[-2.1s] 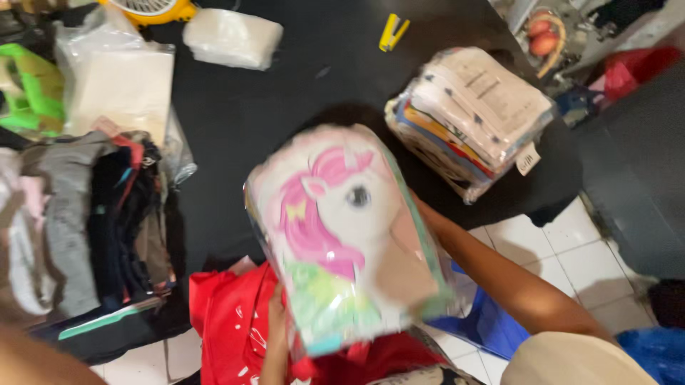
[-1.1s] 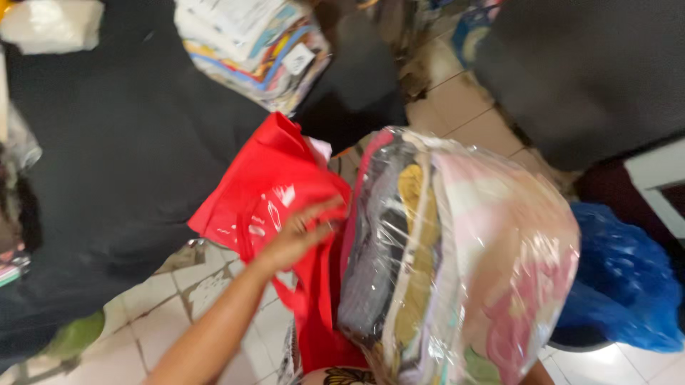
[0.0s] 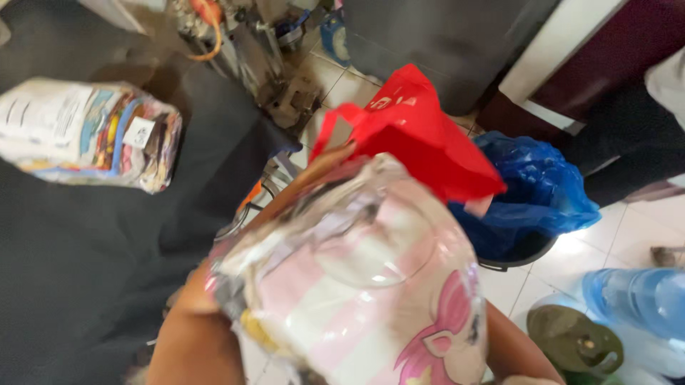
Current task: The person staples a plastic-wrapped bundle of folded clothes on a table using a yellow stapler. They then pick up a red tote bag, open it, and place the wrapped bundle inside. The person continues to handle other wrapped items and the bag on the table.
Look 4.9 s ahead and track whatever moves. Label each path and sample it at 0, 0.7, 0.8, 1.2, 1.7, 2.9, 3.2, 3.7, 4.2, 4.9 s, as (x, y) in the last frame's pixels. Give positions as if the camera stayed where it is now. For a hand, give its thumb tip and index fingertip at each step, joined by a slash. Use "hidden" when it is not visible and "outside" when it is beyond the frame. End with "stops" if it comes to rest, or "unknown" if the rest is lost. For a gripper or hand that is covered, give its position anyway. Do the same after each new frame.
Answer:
plastic-wrapped clothes bundle with unicorn print: (359, 280) (409, 327) (435, 350) hidden hidden (390, 314) (401, 308) (361, 298) (353, 254) (312, 141)
red tote bag: (423, 134) (384, 188) (379, 216) (405, 265) (405, 226) (388, 255) (419, 299) (410, 295) (433, 264) (457, 204)
left hand: (354, 142)/(358, 145) (374, 284)/(392, 265) (414, 314)/(431, 288) (429, 372)/(444, 355) (384, 268)/(388, 221) (315, 260)/(331, 258) (311, 265)/(322, 260) (283, 256)/(302, 261) (315, 228)/(329, 248) (335, 236)/(324, 258)
right hand: (427, 261)/(418, 258) (422, 282)/(413, 281) (430, 296)/(422, 294) (426, 297)/(421, 298) (426, 289)/(423, 292) (457, 256)/(445, 252) (496, 218)/(488, 213) (502, 210)/(495, 207) (484, 214)/(500, 205) (248, 148)/(233, 120)

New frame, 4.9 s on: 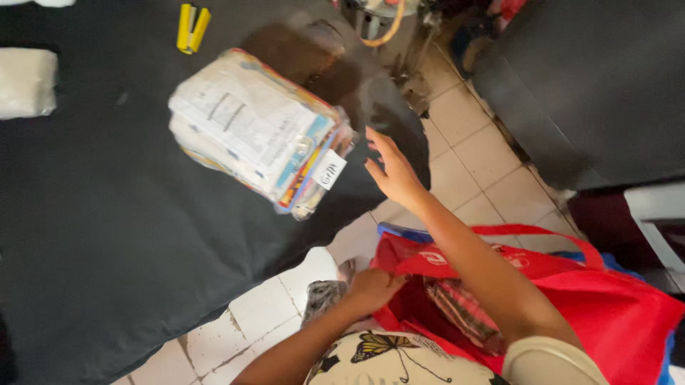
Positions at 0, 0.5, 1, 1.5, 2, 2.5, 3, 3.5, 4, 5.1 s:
plastic-wrapped clothes bundle with unicorn print: (462, 312) (462, 312) (462, 312) (462, 312) (462, 312) (470, 286) (531, 263) hidden hidden hidden
red tote bag: (557, 305) (542, 285) (568, 281) (573, 250) (554, 284) (508, 327) (594, 303) (478, 288) (481, 306) (489, 329)
plastic-wrapped clothes bundle with paper receipt: (260, 130) (284, 124) (315, 113) (308, 109) (306, 128) stops
left hand: (407, 279)/(381, 295) (410, 270)/(393, 273) (422, 266)/(410, 262) (435, 258)/(426, 254) (422, 253)/(417, 243) (394, 236)/(399, 241) (423, 223)/(430, 219) (368, 285)/(375, 290) (372, 288)/(370, 299) (408, 347)/(398, 334)
right hand: (368, 163)/(368, 129) (386, 149)/(385, 147) (391, 152)/(395, 140) (386, 137)/(389, 132) (528, 200)/(540, 174) (585, 301)/(582, 303) (665, 316)/(657, 322) (505, 367)/(491, 348) outside/(486, 378) (444, 341)/(452, 323)

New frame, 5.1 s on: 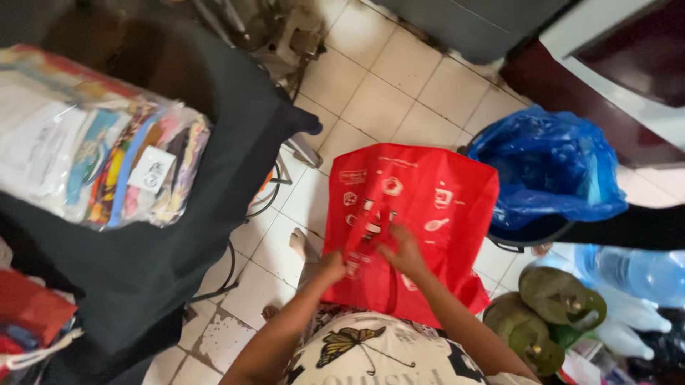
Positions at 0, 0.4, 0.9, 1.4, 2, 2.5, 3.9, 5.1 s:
red tote bag: (409, 225) (395, 215) (403, 220) (468, 164) stops
plastic-wrapped clothes bundle with paper receipt: (96, 144) (96, 144) (96, 144) (55, 114) (48, 95) (45, 99) (43, 133) (60, 124)
yellow stapler: outside outside outside outside outside outside outside (195, 120)
left hand: (356, 263)/(348, 255) (333, 232)/(321, 222) (355, 205)/(337, 176) (183, 108)/(167, 78) (170, 124)/(168, 106) (172, 122)/(172, 111) (200, 122)/(188, 109) (176, 122)/(165, 100)
right hand: (381, 248)/(386, 229) (397, 204)/(433, 179) (417, 216)/(445, 196) (327, 154)/(332, 123) (217, 119)/(216, 121) (209, 128)/(204, 123) (31, 45)/outside (210, 134)/(186, 102)

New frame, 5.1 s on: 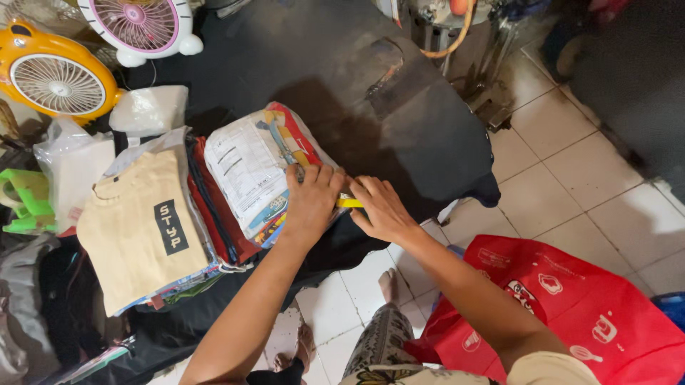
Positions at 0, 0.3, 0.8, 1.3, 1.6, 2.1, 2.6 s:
plastic-wrapped clothes bundle with paper receipt: (268, 173) (269, 173) (268, 167) (269, 164) (268, 167) (278, 166) (364, 232)
yellow stapler: (351, 202) (353, 203) (348, 191) (347, 191) (356, 184) (352, 123) (352, 123)
left hand: (335, 193)/(338, 174) (338, 205)/(338, 178) (340, 196)/(340, 179) (331, 190)/(336, 175) (319, 183)/(308, 151) (245, 201)/(266, 186) (312, 244)/(324, 223)
right hand: (352, 210)/(351, 180) (344, 212)/(349, 181) (347, 199)/(345, 186) (342, 198)/(343, 178) (353, 195)/(349, 176) (315, 139)/(318, 131) (421, 222)/(406, 217)

